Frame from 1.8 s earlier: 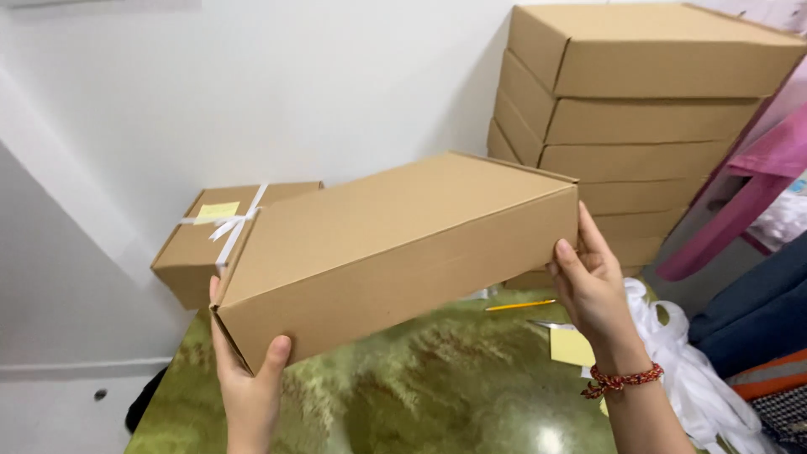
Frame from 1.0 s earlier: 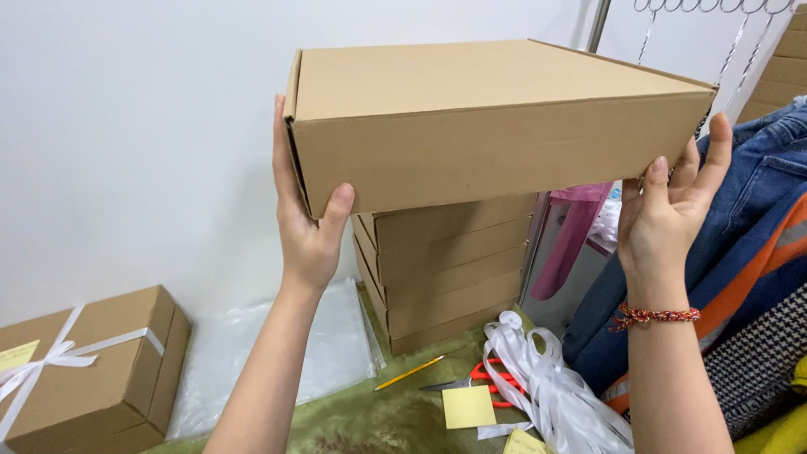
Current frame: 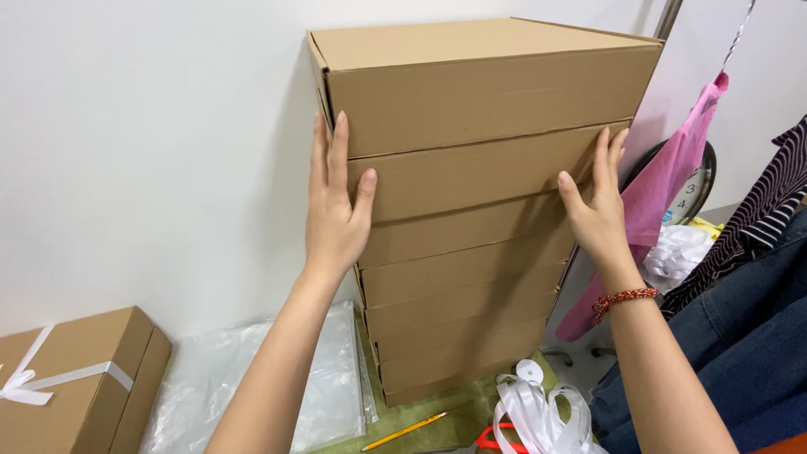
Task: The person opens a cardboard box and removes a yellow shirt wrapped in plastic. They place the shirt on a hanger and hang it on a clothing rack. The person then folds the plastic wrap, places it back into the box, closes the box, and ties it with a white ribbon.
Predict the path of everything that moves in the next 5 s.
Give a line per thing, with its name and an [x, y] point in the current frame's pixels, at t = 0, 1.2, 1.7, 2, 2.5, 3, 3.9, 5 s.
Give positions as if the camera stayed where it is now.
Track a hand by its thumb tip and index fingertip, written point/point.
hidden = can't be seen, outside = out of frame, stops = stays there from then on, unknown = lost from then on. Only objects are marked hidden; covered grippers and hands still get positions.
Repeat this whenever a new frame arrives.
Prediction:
brown cardboard gift box: [61, 381] [61, 381] [61, 381] [61, 381] [42, 397] outside outside outside
long white ribbon: [18, 388] [18, 388] [18, 388] [18, 388] [18, 388] [18, 388] [18, 388] outside
left hand: [369, 168]/[342, 115] outside outside outside outside outside outside outside
right hand: [561, 177]/[606, 126] outside [129, 445]/outside [95, 431]/[127, 453] [17, 440]/[86, 437] outside outside outside

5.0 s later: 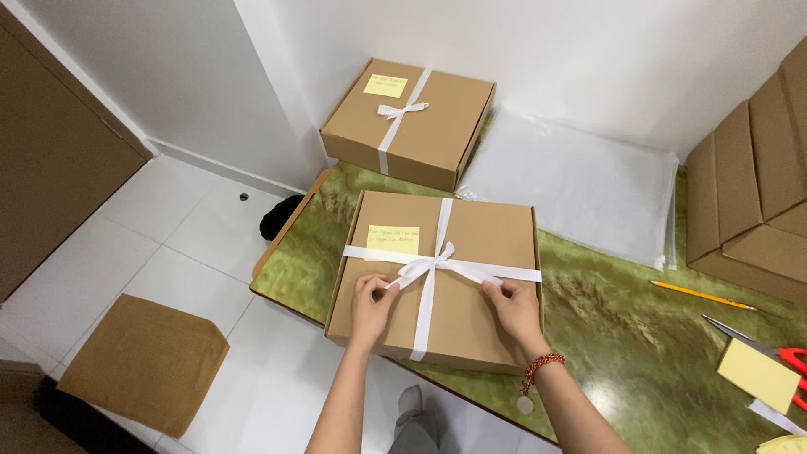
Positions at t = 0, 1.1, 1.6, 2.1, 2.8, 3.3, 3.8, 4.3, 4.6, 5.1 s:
yellow sticky note with handwriting: [392, 243] [392, 243] [397, 246] [432, 225] [684, 414] outside outside outside outside outside
long white ribbon: [436, 262] [447, 266] [448, 271] [448, 271] [448, 271] [448, 271] [448, 271] [448, 271] [448, 271] [447, 281]
left hand: [400, 287]/[392, 292] [356, 234]/[356, 232] [381, 233]/[376, 226] [411, 204]/[415, 204] [677, 378]/[677, 371] outside/[781, 444] outside outside [725, 424]/[775, 407] [474, 260]/[463, 241]
right hand: [480, 285]/[487, 291] [570, 268]/[580, 262] [431, 244]/[426, 235] [435, 225]/[450, 213] [727, 429]/[720, 427] outside outside outside outside [521, 312]/[520, 291]

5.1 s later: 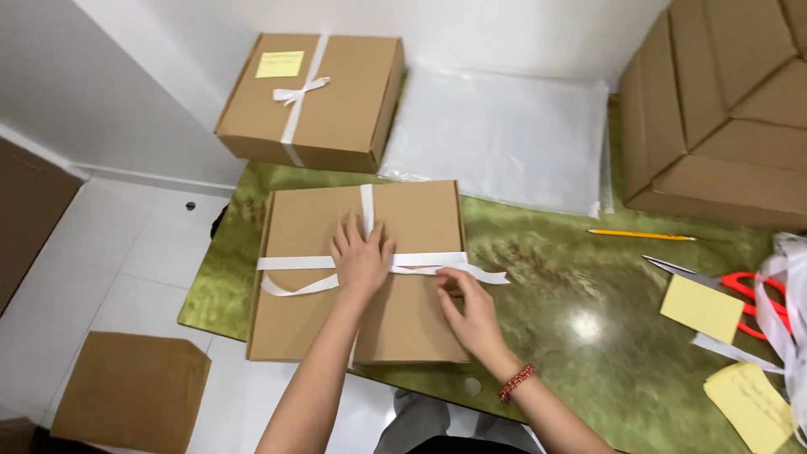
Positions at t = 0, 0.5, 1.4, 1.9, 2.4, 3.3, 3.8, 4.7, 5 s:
brown cardboard gift box: [362, 271] [362, 271] [362, 271] [362, 271] [362, 271] [356, 273] [386, 290] [504, 265] [484, 292]
long white ribbon: [385, 264] [317, 265] [345, 263] [316, 277] [359, 261] [364, 252] [421, 137] [262, 280] [207, 403]
left hand: [393, 243]/[381, 225] [279, 199]/[266, 196] [284, 327]/[244, 296] [209, 401]/[195, 384] [195, 361]/[185, 349] [427, 264]/[424, 247] [411, 153]/[409, 125] [155, 242]/[166, 217] outside
right hand: [440, 293]/[437, 271] [386, 275]/[381, 272] [267, 380]/[262, 368] [378, 332]/[365, 329] [437, 289]/[442, 256] [445, 274]/[455, 279] [488, 291]/[477, 289] [621, 289]/[606, 293] [592, 290]/[578, 287]

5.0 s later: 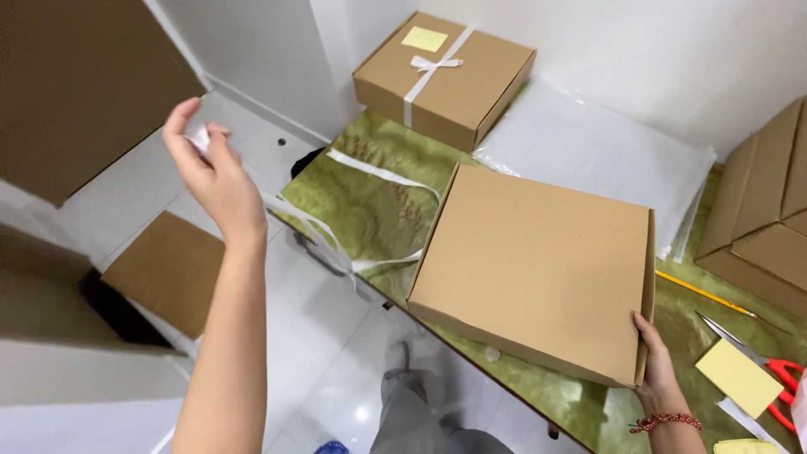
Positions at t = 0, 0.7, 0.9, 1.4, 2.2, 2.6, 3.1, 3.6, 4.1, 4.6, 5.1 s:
brown cardboard gift box: [536, 271] [505, 278] [486, 287] stops
long white ribbon: [315, 233] [225, 342] [271, 308] [345, 285] [347, 301] [341, 314] [348, 322] [344, 313] [343, 313] [342, 313] [367, 269]
left hand: [213, 131]/[203, 108] [99, 242]/[65, 205] [210, 243]/[224, 211] [309, 267]/[340, 239] [309, 278]/[329, 238] [315, 295]/[337, 248] [323, 308]/[354, 261] [306, 306]/[308, 279] [322, 295]/[333, 286] [301, 311]/[291, 269] [339, 360]/[366, 353]
right hand: [634, 316]/[619, 313] [593, 305]/[589, 309] [560, 283]/[588, 263] [335, 309]/[330, 298] [347, 356]/[338, 317] [336, 283]/[333, 291] [346, 300]/[338, 298] [334, 302]/[330, 296] [340, 302]/[335, 296] [323, 305]/[321, 297] [372, 197]/[365, 198]

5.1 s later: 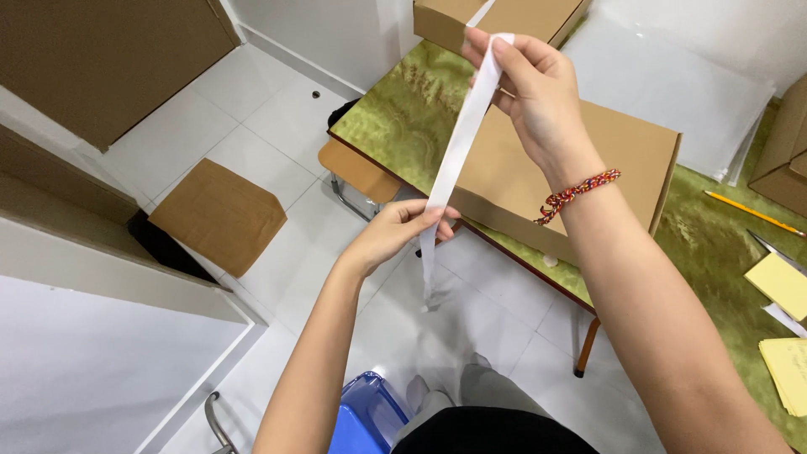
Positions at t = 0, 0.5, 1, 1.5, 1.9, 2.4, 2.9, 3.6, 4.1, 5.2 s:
long white ribbon: [462, 139] [449, 173] [413, 163] [416, 211] [480, 184] [480, 169] [470, 169] [483, 162] [501, 187] [538, 154]
left hand: [441, 211]/[457, 216] [467, 124]/[483, 118] [396, 47]/[401, 40] [317, 165]/[325, 168] [415, 223]/[426, 235] [421, 186]/[443, 198] [442, 175]/[451, 166] [496, 205]/[505, 211] [484, 282]/[487, 296] [481, 268]/[484, 263]
right hand: [493, 44]/[484, 48] [446, 191]/[440, 196] [447, 222]/[430, 243] [491, 228]/[480, 241] [494, 143]/[477, 154] [493, 103]/[470, 114] [477, 109]/[456, 103] [492, 88]/[477, 86] [540, 90]/[527, 87] [552, 57]/[535, 66]

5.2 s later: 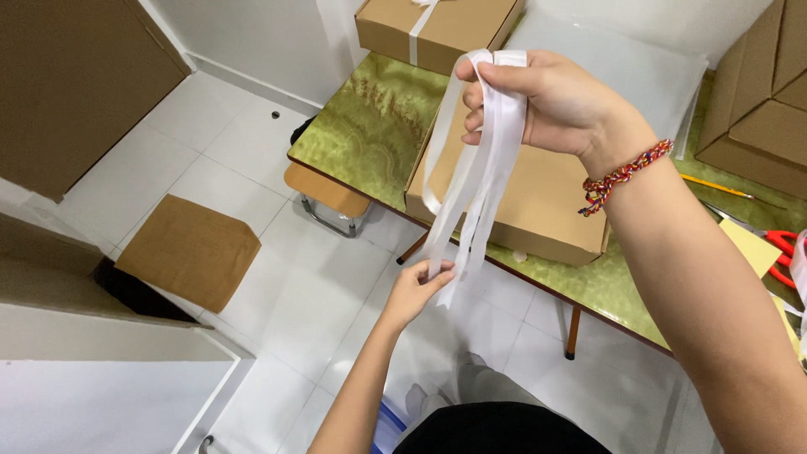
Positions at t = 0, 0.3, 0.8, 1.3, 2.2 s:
long white ribbon: [485, 158] [506, 169] [584, 174] [708, 199] outside
left hand: [451, 274]/[454, 268] [458, 202]/[413, 151] [540, 179]/[558, 173] [620, 175]/[630, 131] [759, 264]/[749, 254]
right hand: [476, 67]/[463, 77] [482, 128]/[471, 147] [591, 82]/[582, 107] [695, 145]/[673, 164] outside

